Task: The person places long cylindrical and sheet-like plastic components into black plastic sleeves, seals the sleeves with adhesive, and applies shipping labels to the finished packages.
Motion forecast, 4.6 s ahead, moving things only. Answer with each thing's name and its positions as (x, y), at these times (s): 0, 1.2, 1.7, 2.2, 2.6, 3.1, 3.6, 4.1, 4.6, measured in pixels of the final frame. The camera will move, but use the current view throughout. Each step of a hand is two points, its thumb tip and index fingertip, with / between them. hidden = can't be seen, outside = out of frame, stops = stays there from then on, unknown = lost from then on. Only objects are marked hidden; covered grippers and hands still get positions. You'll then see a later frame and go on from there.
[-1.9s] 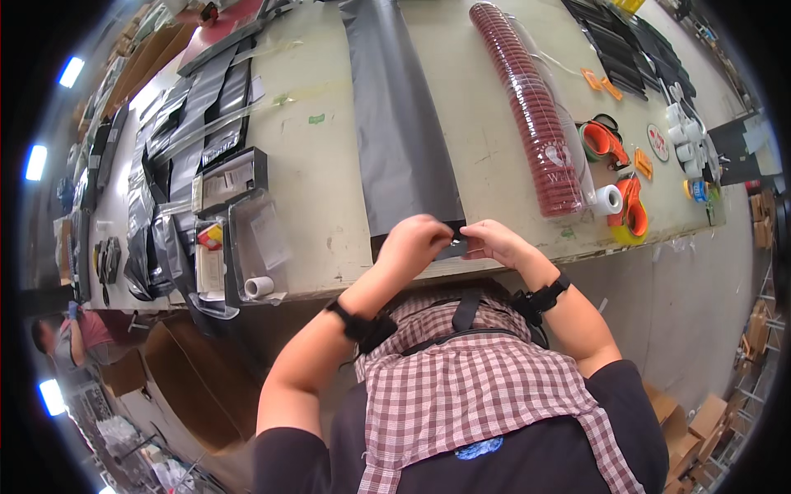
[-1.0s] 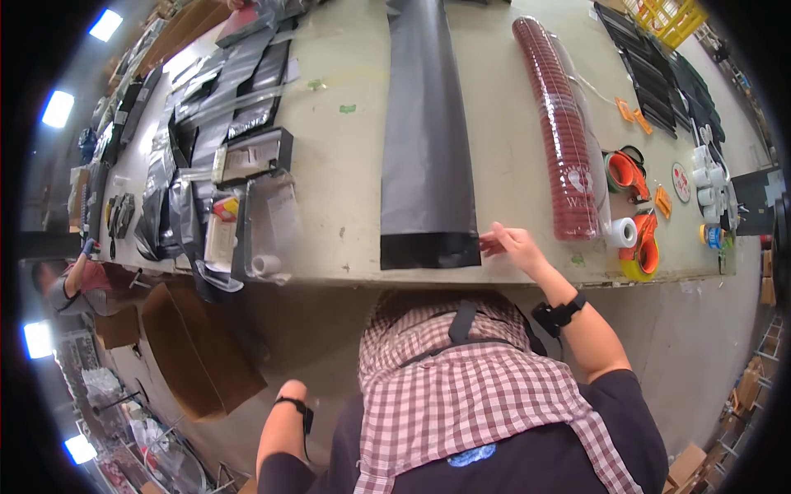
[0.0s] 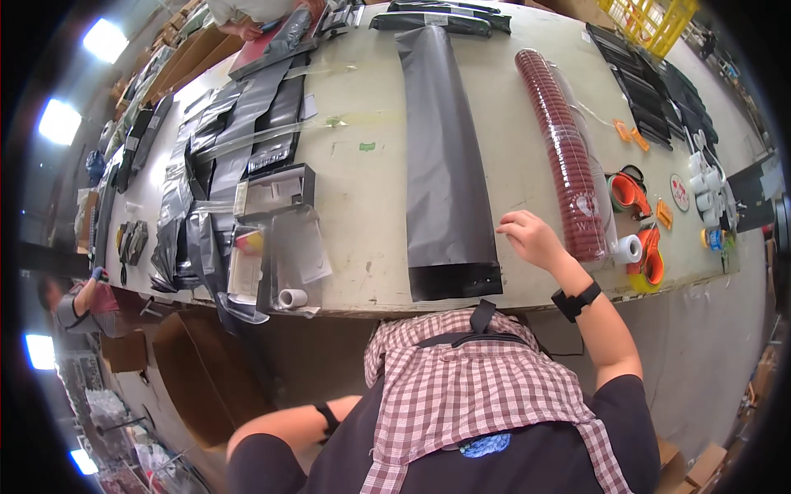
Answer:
left hand: (384, 422)/(382, 427) (412, 188)/(431, 174) unknown
right hand: (512, 231)/(505, 229) (582, 342)/(563, 318) (541, 352)/(545, 346) (551, 372)/(554, 377) (550, 367)/(554, 365) (560, 390)/(561, 386) (559, 340)/(585, 312) (600, 325)/(578, 320) (591, 343)/(591, 342)

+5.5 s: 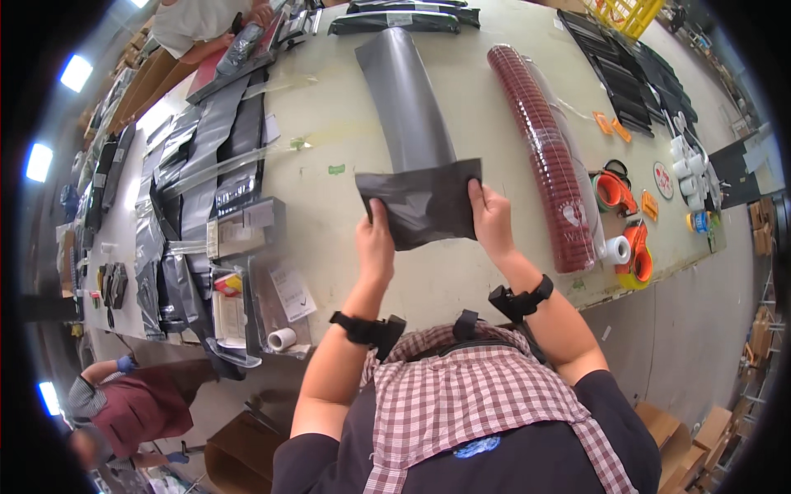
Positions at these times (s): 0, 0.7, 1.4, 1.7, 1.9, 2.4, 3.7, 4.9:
dark gray plastic mailing sleeve: (413, 136) (417, 168) (403, 187) stops
white barcode shipping label: (293, 294) (293, 294) (289, 278) (286, 280) (287, 277) (268, 246) (437, 226) (393, 262)
left hand: (373, 198)/(392, 217) (422, 275)/(423, 258) (312, 289)/(292, 289) (303, 294)/(293, 295) (295, 290)/(291, 298) (284, 249)/(280, 256) (413, 279)/(414, 277) (411, 278)/(411, 278)
right hand: (473, 183)/(478, 200) (477, 266)/(474, 247) (472, 271)/(471, 260) (477, 276)/(474, 265) (478, 273)/(474, 262) (443, 273)/(437, 270) (437, 226)/(426, 223) (418, 289)/(410, 258)

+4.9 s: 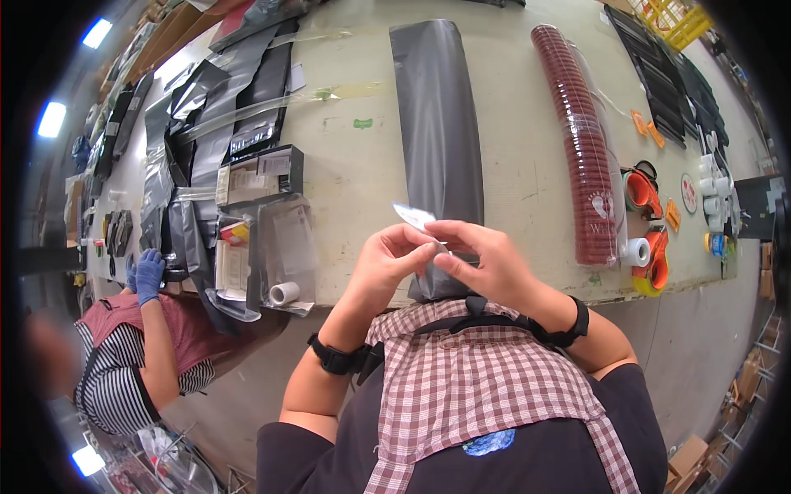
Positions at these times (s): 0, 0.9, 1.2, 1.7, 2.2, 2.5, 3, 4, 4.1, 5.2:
dark gray plastic mailing sleeve: (439, 148) (439, 148) (439, 148) (439, 148) (439, 148) (437, 149) (630, 133) (673, 157) stops
white barcode shipping label: (418, 222) (516, 135) (518, 112) (444, 145) (445, 149) (438, 146) (662, 131) hidden hidden (679, 166)
red ribbed roll in clear wrap: (582, 140) (582, 140) (582, 140) (582, 140) (582, 140) (582, 140) (582, 140) (572, 144) (571, 143) (515, 118)
left hand: (432, 243)/(432, 243) (332, 387)/(329, 390) (326, 392)/(319, 381) (341, 342)/(341, 333) (363, 271)/(375, 258) (405, 155)/(408, 159) (650, 138)/(652, 132) (278, 226)/(288, 224) (251, 215)/(260, 215) (290, 126)/(296, 136)
right hand: (439, 256)/(434, 221) (554, 118)/(540, 122) (544, 90)/(528, 97) (412, 221)/(427, 177) (441, 252)/(446, 203) (459, 290)/(483, 246) (609, 289)/(620, 260) (560, 190)/(591, 138) (557, 189)/(589, 139) (400, 211)/(395, 207)

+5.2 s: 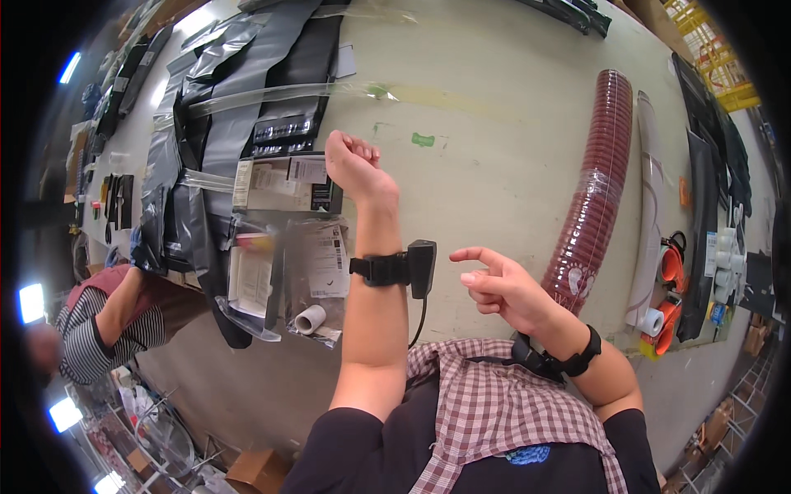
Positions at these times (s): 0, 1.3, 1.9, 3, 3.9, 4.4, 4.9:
red ribbed roll in clear wrap: (597, 191) (597, 191) (591, 205) (592, 213) (591, 219) stops
small black-and-white product label: hidden hidden hidden (285, 188) (538, 280) (555, 297) (525, 295)
left hand: (340, 130)/(346, 145) (347, 140)/(353, 152) (337, 216)/(342, 228) (290, 192)/(283, 184) (505, 299)/(501, 293) (519, 318)/(516, 313) (524, 324)/(521, 320)
right hand: (468, 276)/(454, 258) (445, 233)/(435, 238) (561, 260)/(592, 231) (577, 265)/(612, 229) (524, 286)/(516, 278) (553, 306)/(558, 299) (538, 326)/(543, 322)

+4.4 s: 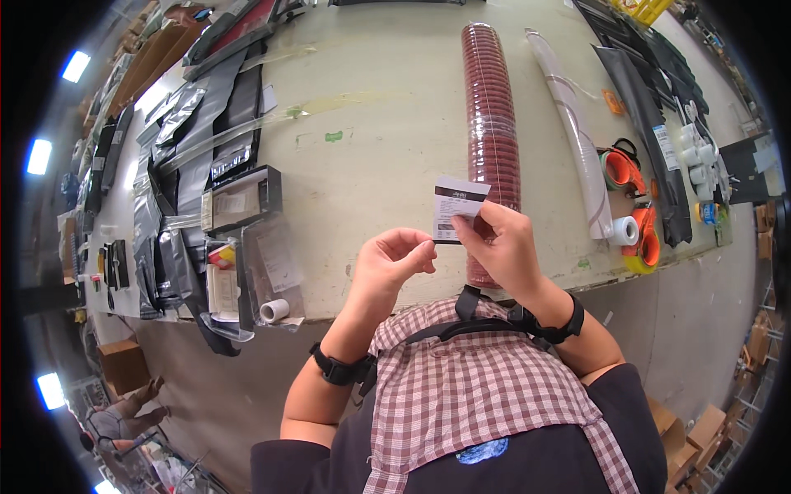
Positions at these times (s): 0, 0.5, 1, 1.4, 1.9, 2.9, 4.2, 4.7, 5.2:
red ribbed roll in clear wrap: (494, 146) (494, 146) (494, 146) (494, 146) (494, 146) (493, 133) (484, 131) (524, 132) (540, 141)
small black-and-white product label: (459, 210) (423, 213) (408, 213) (427, 222) (503, 129) (491, 142) (488, 153) (522, 142) (539, 143)
dark gray plastic mailing sleeve: hidden hidden hidden hidden hidden hidden (642, 65) (645, 46) (475, 85)
left hand: (429, 241)/(431, 240) (433, 242)/(435, 243) (438, 250)/(433, 246) (435, 255)/(432, 252) (325, 410)/(319, 411) (485, 177)/(459, 127) (478, 192)/(441, 140) (515, 176)/(479, 124) (450, 124)/(442, 104)
right hand: (457, 217)/(462, 210) (450, 241)/(449, 233) (454, 247)/(453, 240) (454, 239)/(452, 242) (500, 150)/(509, 136) (692, 224)/(682, 218) (649, 51)/(648, 48) (643, 18)/(634, 11) (462, 162)/(458, 158)

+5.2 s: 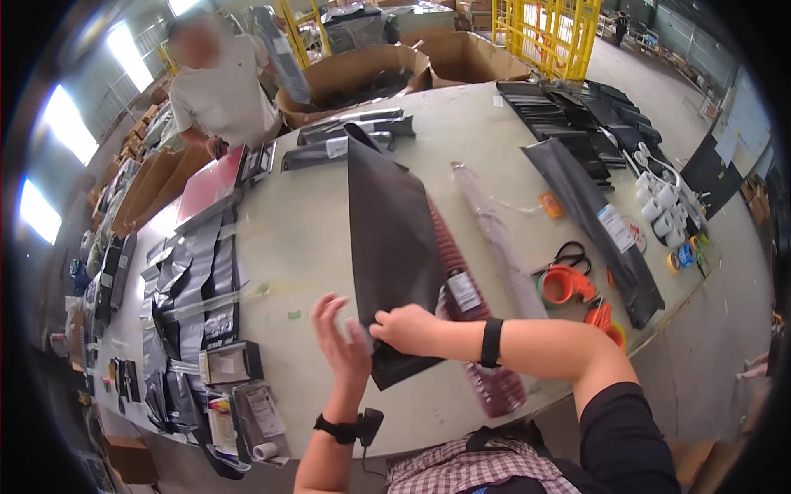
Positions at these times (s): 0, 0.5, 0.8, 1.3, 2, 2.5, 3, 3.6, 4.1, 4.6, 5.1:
red ribbed roll in clear wrap: (463, 290) (457, 285) (470, 340) (474, 376) (467, 430) (464, 418) (384, 361) (386, 376) (415, 411) hidden hidden
small black-and-white product label: (463, 291) (469, 284) (488, 353) (479, 380) (507, 449) (496, 421) (407, 375) (408, 387) hidden hidden hidden
dark gray plastic mailing sleeve: (393, 253) (371, 311) (356, 306) (364, 304) (372, 290) (360, 278) (325, 251) (342, 281) (375, 309) (379, 301) (370, 331)
left hand: (362, 313)/(352, 296) (369, 344)/(363, 319) (388, 357)/(385, 345) (370, 342)/(386, 323) (377, 333)/(379, 331) (354, 329)/(354, 320) (341, 305)/(341, 307) (348, 359)/(348, 362) (387, 421)/(384, 421) (403, 414)/(398, 425) (402, 439)/(400, 436)
right hand: (391, 331)/(388, 327) (466, 319)/(486, 290) (484, 405)/(514, 365) (467, 407)/(492, 360) (498, 472)/(503, 418) (482, 445)/(476, 412) (378, 308)/(399, 296) (401, 339)/(405, 338) (446, 411)/(448, 410) (405, 396)/(403, 390) (436, 407)/(442, 406)

